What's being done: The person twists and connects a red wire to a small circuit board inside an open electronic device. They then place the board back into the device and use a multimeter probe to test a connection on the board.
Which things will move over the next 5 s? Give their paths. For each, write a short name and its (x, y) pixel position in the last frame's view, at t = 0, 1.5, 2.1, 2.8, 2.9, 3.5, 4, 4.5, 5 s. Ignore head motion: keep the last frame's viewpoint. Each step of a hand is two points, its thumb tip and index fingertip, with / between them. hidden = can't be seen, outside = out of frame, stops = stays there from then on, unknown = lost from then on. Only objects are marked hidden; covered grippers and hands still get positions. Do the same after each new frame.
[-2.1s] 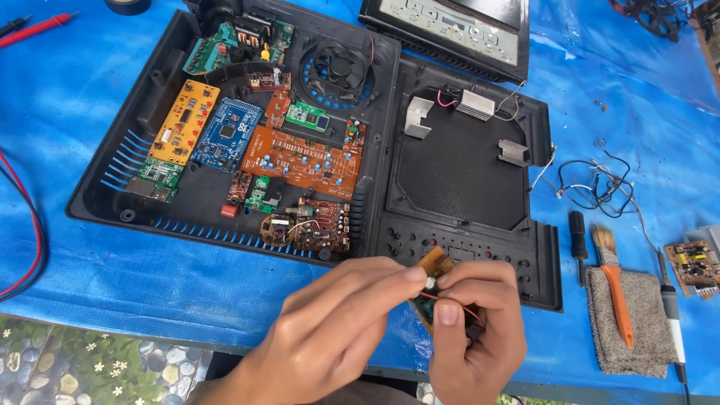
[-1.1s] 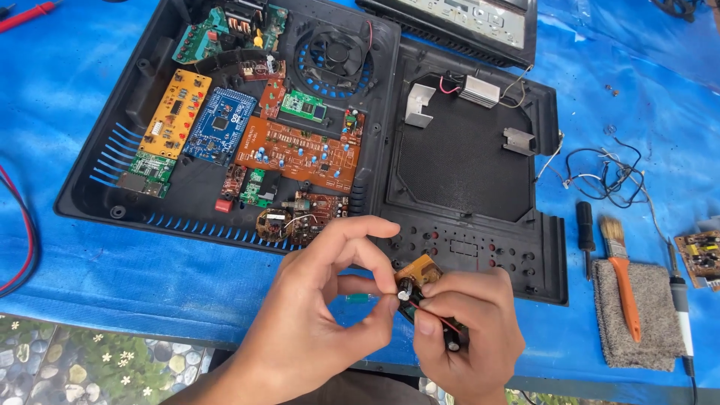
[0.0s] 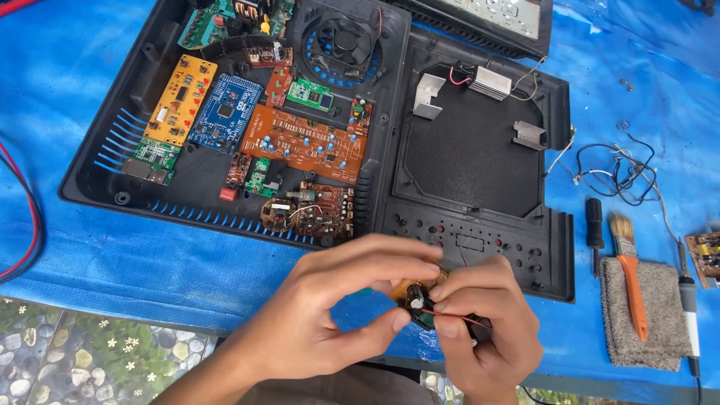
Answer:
small tan circuit board with capacitors: (433, 304) (383, 250) (381, 244) (380, 244) (378, 242) (317, 227) (207, 235) (230, 264) (233, 259)
short thin red wire: (450, 315) (405, 305) (372, 322) (403, 320) (404, 318) (391, 283) (303, 238) (296, 281) (288, 284)
left hand: (408, 313)/(435, 275) (346, 277)/(368, 286) (345, 281)/(380, 284) (366, 286)/(389, 275) (358, 279)/(387, 273) (329, 274)/(303, 253) (245, 281)/(134, 236) (208, 332)/(188, 305) (208, 301)/(204, 296)
right hand: (447, 315)/(440, 304) (408, 309)/(406, 302) (368, 329)/(366, 316) (405, 326)/(404, 315) (408, 321)/(406, 313) (426, 305)/(425, 299) (342, 224)/(334, 207) (298, 275)/(291, 221) (305, 270)/(294, 266)

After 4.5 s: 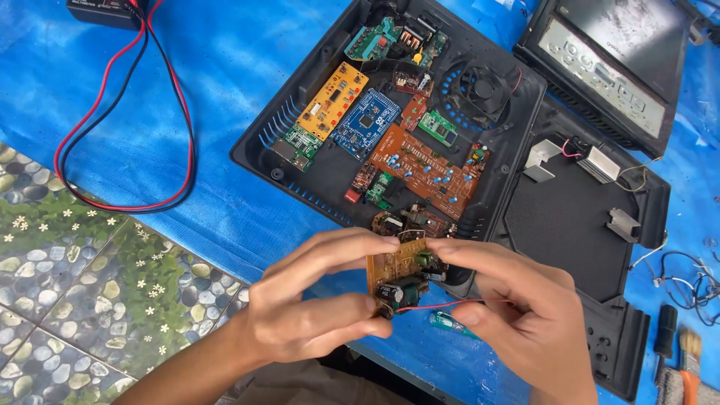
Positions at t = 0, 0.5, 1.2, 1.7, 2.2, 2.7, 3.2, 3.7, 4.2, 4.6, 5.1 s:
small tan circuit board with capacitors: (399, 272) (396, 267) (394, 265) (374, 215) (324, 165) (328, 169) (344, 176) (349, 176) (350, 176) (346, 174) (340, 164)
short thin red wire: (444, 305) (430, 304) (431, 295) (406, 226) (344, 152) (362, 150) (365, 146) (365, 148) (363, 150) (363, 152) (384, 146)
left hand: (386, 330)/(373, 300) (377, 299)/(384, 296) (367, 298)/(381, 298) (367, 271)/(334, 192) (327, 191)/(301, 112) (329, 187)/(310, 126) (341, 207)/(323, 151) (341, 214)/(327, 157) (347, 209)/(327, 158) (334, 200)/(321, 147) (338, 187)/(321, 142)
right hand: (455, 302)/(445, 247) (453, 297)/(436, 289) (460, 285)/(438, 281) (433, 209)/(420, 218) (361, 134)/(353, 148) (390, 128)/(385, 113) (393, 133)/(381, 123) (386, 137)/(375, 124) (378, 142)/(371, 127) (379, 144)/(369, 129) (407, 153)/(393, 147)

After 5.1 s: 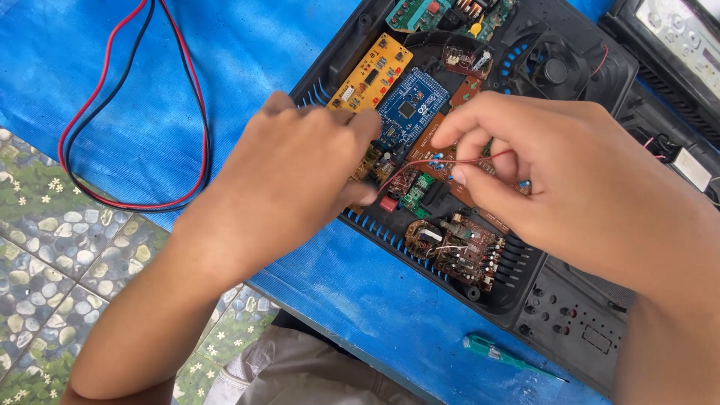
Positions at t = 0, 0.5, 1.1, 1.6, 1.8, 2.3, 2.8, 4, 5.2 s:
small tan circuit board with capacitors: (374, 166) (348, 179) stops
short thin red wire: (433, 161) (410, 140) (411, 194) (397, 206) (397, 207) (388, 199) (389, 198) (389, 200) (377, 222)
small green circuit board with metal ports: (326, 138) (326, 138) (326, 138) (326, 138) (326, 138) (329, 150) (331, 148) (332, 153) (311, 174)
left hand: (370, 198)/(353, 145) (388, 146)/(378, 152) (291, 103)/(308, 96) (295, 123)/(311, 113) (292, 125)/(308, 115) (300, 146)/(285, 160) (311, 146)/(296, 163) (301, 141)/(303, 155) (285, 192)/(273, 181)
right hand: (463, 173)/(444, 161) (444, 138)/(436, 141) (398, 116)/(385, 115) (361, 137)/(352, 134) (360, 140)/(346, 140) (359, 141)/(343, 122) (356, 145)/(338, 121) (350, 153)/(344, 136) (403, 180)/(411, 183)

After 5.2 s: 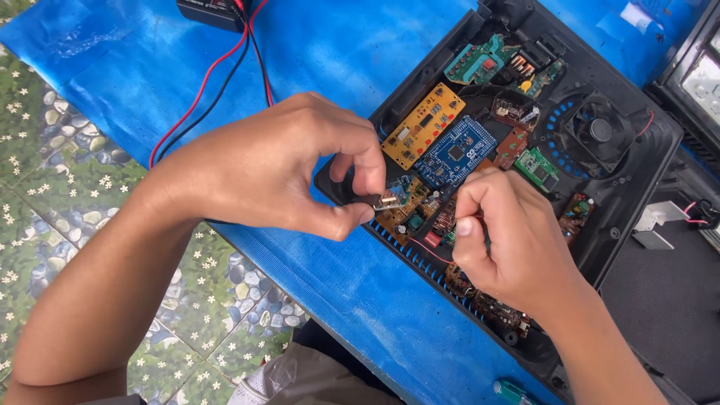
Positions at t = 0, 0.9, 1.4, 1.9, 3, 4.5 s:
short thin red wire: (433, 251) (428, 303) (430, 304) (446, 274) (440, 247) (461, 264)
small green circuit board with metal ports: (387, 201) (389, 273) (402, 253) (408, 262) (413, 229) (423, 219)
left hand: (364, 214)/(358, 204) (349, 294)/(378, 272) (383, 275)/(375, 259) (400, 289)/(379, 278) (400, 261)/(371, 259) (401, 237)/(379, 249)
right hand: (464, 215)/(468, 218) (448, 316)/(437, 302) (453, 321)/(440, 303) (468, 293)/(455, 279) (460, 254)/(451, 248) (477, 221)/(464, 199)

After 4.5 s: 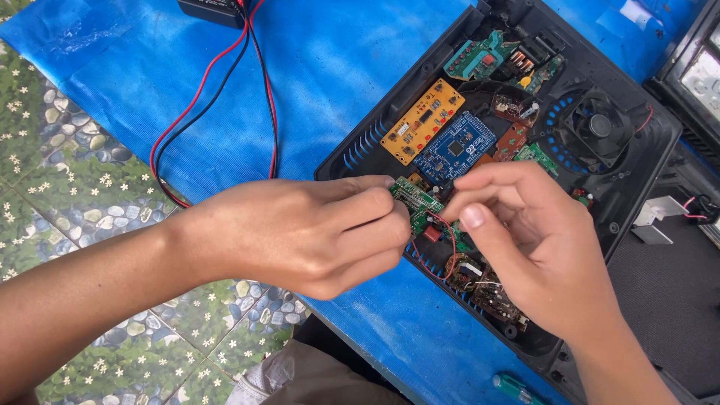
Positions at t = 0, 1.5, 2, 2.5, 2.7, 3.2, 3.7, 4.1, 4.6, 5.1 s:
short thin red wire: (453, 250) (425, 202) (422, 224) (418, 248) (419, 243) (414, 252) hidden hidden hidden (424, 263)
small green circuit board with metal ports: (414, 204) (409, 222) (413, 186) (426, 194) (427, 194) (420, 228) (421, 236) (424, 234) stops
left hand: (392, 221)/(371, 234) (392, 239)/(374, 244) (394, 212)/(381, 216) (399, 217)/(413, 217) (413, 240)/(408, 207) (400, 229)/(399, 217) (404, 240)/(389, 242) (406, 243)/(396, 241) (410, 245)/(411, 231) (376, 198)/(410, 218)
right hand: (468, 206)/(456, 185) (452, 186)/(438, 180) (413, 228)/(436, 182) (429, 213)/(427, 183) (435, 208)/(440, 184) (451, 227)/(426, 226) (439, 237)/(423, 231) (442, 261)/(421, 259) (432, 255)/(415, 246) (439, 217)/(427, 209)

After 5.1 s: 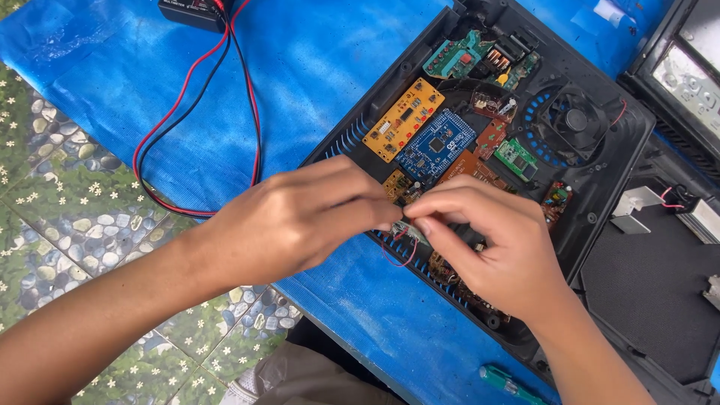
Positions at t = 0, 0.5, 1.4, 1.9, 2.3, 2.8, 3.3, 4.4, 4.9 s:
short thin red wire: (405, 262) (399, 260) (393, 254) (396, 256) (393, 256) (395, 210) (403, 187) (400, 205) (389, 192)
small green circuit board with metal ports: (404, 230) (403, 233) (404, 229) (405, 228) (405, 231) (375, 168) (359, 171) stops
left hand: (357, 200)/(390, 218) (390, 222)/(398, 213) (397, 206)/(378, 211) (403, 221)/(409, 197) (396, 213)/(401, 216) (363, 159)/(361, 138) (350, 154)/(350, 139) (336, 167)/(344, 154) (341, 176)/(344, 145)
right hand: (420, 217)/(407, 209) (427, 211)/(417, 204) (413, 218)/(410, 208) (423, 215)/(415, 206) (428, 209)/(412, 218) (438, 178)/(423, 180) (434, 184)/(417, 179) (419, 181)/(405, 166) (396, 194)/(387, 162)

